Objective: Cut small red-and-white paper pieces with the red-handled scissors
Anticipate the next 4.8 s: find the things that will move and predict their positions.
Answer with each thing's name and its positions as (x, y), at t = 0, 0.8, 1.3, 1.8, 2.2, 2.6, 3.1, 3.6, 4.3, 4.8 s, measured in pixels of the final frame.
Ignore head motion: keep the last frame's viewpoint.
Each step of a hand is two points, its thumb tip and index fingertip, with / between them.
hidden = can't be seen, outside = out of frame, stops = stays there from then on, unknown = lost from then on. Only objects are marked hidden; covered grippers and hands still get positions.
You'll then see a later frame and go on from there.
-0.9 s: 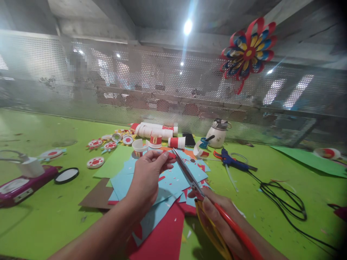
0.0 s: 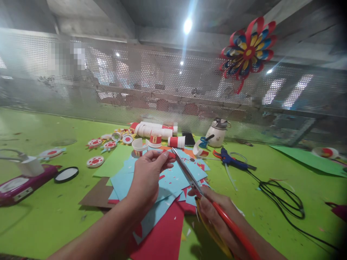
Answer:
red-handled scissors: (201, 195) (201, 195) (201, 195) (202, 195) (201, 195) (202, 195) (202, 195) (203, 191) (208, 200) (210, 200)
right hand: (198, 196)/(188, 197) (199, 193)/(187, 197) (198, 194)/(189, 200) (198, 194)/(190, 203) (198, 194)/(191, 205) (199, 193)/(188, 200) (198, 194)/(197, 211) (202, 191)/(196, 203) (206, 203)/(212, 221) (204, 206)/(205, 216)

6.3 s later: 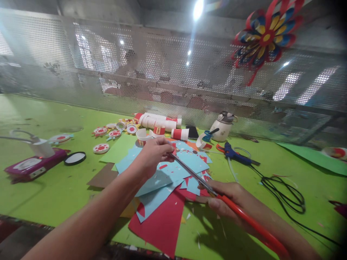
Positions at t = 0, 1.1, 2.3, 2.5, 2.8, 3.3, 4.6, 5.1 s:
red-handled scissors: (212, 191) (213, 192) (207, 189) stops
small red-and-white paper piece: (173, 150) (174, 150) (169, 140) stops
left hand: (177, 149)/(172, 148) (175, 149)/(172, 148) (169, 137)/(166, 139) stops
right hand: (205, 200)/(210, 210) (206, 201)/(202, 202) (202, 190)/(197, 199) (201, 191)/(194, 196) (202, 191)/(195, 196) (202, 191)/(196, 197) (200, 191)/(194, 199) (197, 192)/(193, 198)

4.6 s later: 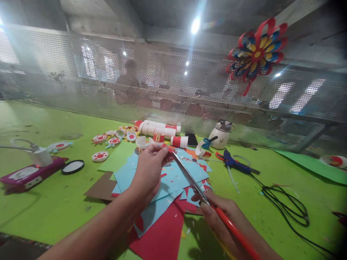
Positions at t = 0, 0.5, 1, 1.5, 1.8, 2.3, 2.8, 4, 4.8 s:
right hand: (200, 202)/(194, 211) (198, 203)/(193, 210) (197, 204)/(191, 209) (196, 204)/(189, 205) (196, 205)/(190, 208) (196, 204)/(190, 207) (202, 202)/(194, 207) (205, 206)/(194, 207) (204, 205)/(196, 212)

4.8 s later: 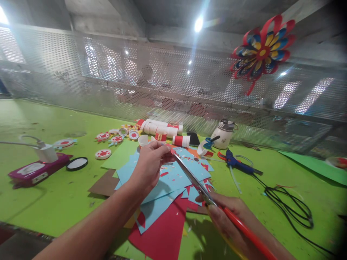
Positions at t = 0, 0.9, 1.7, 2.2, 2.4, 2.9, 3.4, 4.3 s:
right hand: (206, 203)/(198, 211) (207, 210)/(200, 214) (207, 204)/(197, 210) (208, 204)/(200, 211) (207, 204)/(201, 213) (204, 205)/(194, 201) (202, 203)/(194, 199) (201, 202)/(193, 198)

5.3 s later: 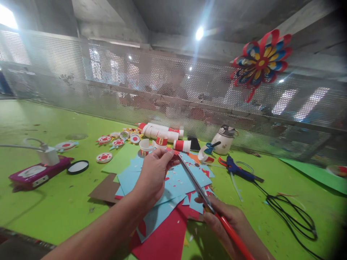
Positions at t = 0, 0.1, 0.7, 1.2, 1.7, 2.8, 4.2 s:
right hand: (202, 212)/(195, 203) (202, 212)/(195, 202) (215, 204)/(194, 212) (204, 209)/(195, 209) (204, 209)/(192, 210) (204, 211)/(195, 206) (208, 210)/(196, 210)

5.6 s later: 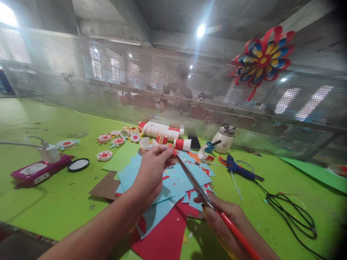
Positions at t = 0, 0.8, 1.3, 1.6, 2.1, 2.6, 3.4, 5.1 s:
right hand: (204, 207)/(196, 208) (203, 208)/(194, 204) (202, 209)/(194, 206) (202, 210)/(194, 208) (201, 209)/(194, 206) (200, 208)/(193, 206) (213, 210)/(196, 212) unknown

